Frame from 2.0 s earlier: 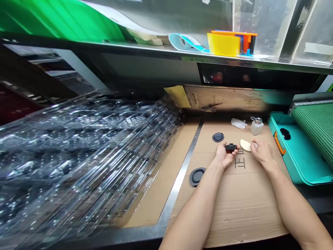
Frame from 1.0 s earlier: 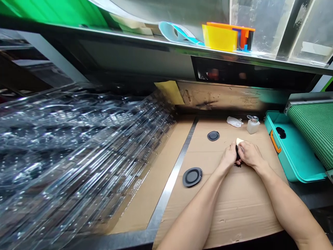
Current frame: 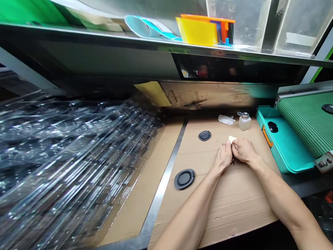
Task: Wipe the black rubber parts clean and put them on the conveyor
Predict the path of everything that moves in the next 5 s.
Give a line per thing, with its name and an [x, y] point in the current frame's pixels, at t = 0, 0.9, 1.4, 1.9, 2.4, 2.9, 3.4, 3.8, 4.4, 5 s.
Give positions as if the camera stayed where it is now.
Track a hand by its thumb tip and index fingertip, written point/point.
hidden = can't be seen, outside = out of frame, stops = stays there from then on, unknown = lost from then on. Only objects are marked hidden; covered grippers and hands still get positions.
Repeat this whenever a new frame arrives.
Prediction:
black round rubber cap: [232, 153] [220, 147] [221, 142] [221, 141] [223, 143] [224, 143] [225, 142] [224, 139] [227, 140] [218, 150]
cream half-round sponge: [232, 139] [232, 143] [224, 140] [228, 136] [229, 144] [226, 141] [231, 136] [235, 138] [232, 141] [230, 144]
left hand: [230, 142]/[234, 159] [213, 139]/[226, 141] [219, 139]/[224, 136] [218, 139]/[224, 136] [221, 139]/[226, 136] [222, 139]/[230, 136] [221, 138]/[228, 137] [232, 142]/[218, 129] [232, 144]/[223, 132] [224, 152]/[220, 141]
right hand: [233, 146]/[233, 149] [238, 142]/[238, 134] [225, 147]/[224, 141] [227, 144]/[226, 140] [227, 150]/[228, 140] [230, 140]/[233, 134] [232, 139]/[237, 131] [235, 141]/[238, 136] [233, 147]/[233, 143] [230, 145]/[233, 142]

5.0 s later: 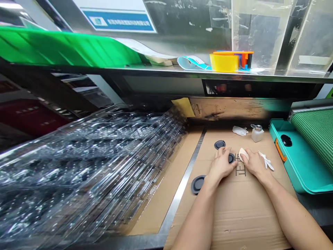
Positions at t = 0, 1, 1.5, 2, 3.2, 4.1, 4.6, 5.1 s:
black round rubber cap: [231, 158] [218, 142] [215, 142] stops
black round rubber cap: outside outside outside [312, 127] hidden [235, 152] stops
cream half-round sponge: [243, 153] [249, 153] hidden hidden [235, 148] [244, 149] [237, 157] [243, 155]
left hand: [237, 161]/[233, 150] [221, 148]/[219, 141] [319, 124]/[316, 119] [318, 122]/[304, 123] [234, 147]/[241, 146] [232, 147]/[238, 145] [234, 147]/[241, 145] [233, 148]/[240, 147]

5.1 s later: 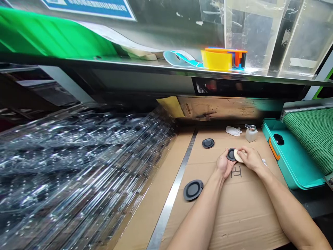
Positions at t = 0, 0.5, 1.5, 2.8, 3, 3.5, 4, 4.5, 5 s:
black round rubber cap: [232, 154] [230, 156] [224, 151] [236, 162] stops
left hand: [227, 148]/[234, 148] [229, 149]/[235, 148] [219, 147]/[229, 146] [232, 149]/[240, 161] [230, 148]/[240, 159] [233, 150]/[241, 159] [232, 148]/[241, 161] [233, 149]/[241, 163] [233, 149]/[241, 164]
right hand: [236, 152]/[235, 152] [235, 149]/[238, 149] [254, 154]/[257, 156] [240, 155]/[239, 159] [241, 153]/[240, 156] [240, 157]/[239, 160] stops

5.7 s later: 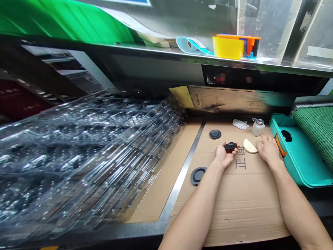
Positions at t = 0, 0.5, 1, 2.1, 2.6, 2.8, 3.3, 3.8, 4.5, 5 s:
black round rubber cap: [230, 147] [234, 145] [233, 145] [243, 146] [237, 150] [235, 151] [200, 172] [204, 174] [197, 166] [197, 166]
cream half-round sponge: [250, 146] [243, 142] [237, 147] hidden [245, 146] [245, 146] [246, 147] [251, 149] hidden hidden
left hand: [227, 142]/[237, 141] [230, 140]/[236, 137] [230, 141]/[237, 140] [250, 151]/[238, 130] [233, 146]/[232, 144] [236, 155]/[236, 146] [208, 175]/[202, 168] [207, 181]/[208, 167] [216, 163]/[210, 148] outside
right hand: [259, 144]/[260, 139] [241, 149]/[239, 143] [241, 155]/[236, 149] [246, 152]/[244, 148] [244, 151]/[243, 146] [244, 151]/[244, 146] [244, 151]/[243, 147] [244, 153]/[243, 150] [245, 150]/[245, 148] unknown

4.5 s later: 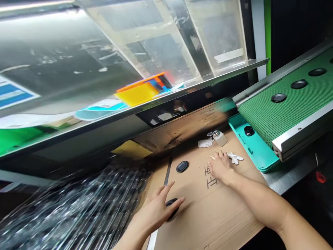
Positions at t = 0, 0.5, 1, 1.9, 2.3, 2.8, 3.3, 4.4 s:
black round rubber cap: [279, 98] [279, 98] [223, 129] [199, 168] [202, 163] [202, 164] [203, 164] [204, 169]
cream half-round sponge: hidden hidden hidden [195, 166] [199, 159] [202, 159] [200, 168] [200, 165]
left hand: [181, 195]/[174, 183] [277, 96]/[266, 98] [223, 126]/[223, 121] [197, 161]/[201, 158] [198, 161]/[204, 156] [196, 161]/[201, 158] [198, 159]/[204, 156] [200, 161]/[204, 156]

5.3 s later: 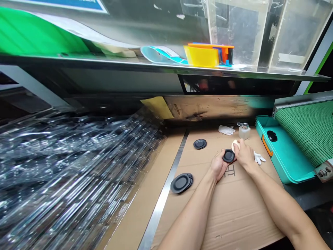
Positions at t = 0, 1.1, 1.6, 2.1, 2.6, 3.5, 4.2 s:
black round rubber cap: [228, 156] [226, 153] [221, 152] [227, 151] stops
small white cloth glove: [259, 158] [259, 158] [253, 150] [245, 122] [241, 122] hidden hidden
left hand: [226, 147]/[231, 146] [221, 147]/[229, 145] [216, 147]/[222, 144] [223, 146]/[230, 146] [220, 143]/[228, 144] [221, 144]/[228, 144] [222, 144]/[226, 147]
right hand: [236, 145]/[239, 144] [237, 143]/[241, 137] [250, 150]/[252, 147] [251, 123]/[249, 121] [249, 120]/[248, 120] [226, 156]/[223, 157] [227, 150]/[226, 152]

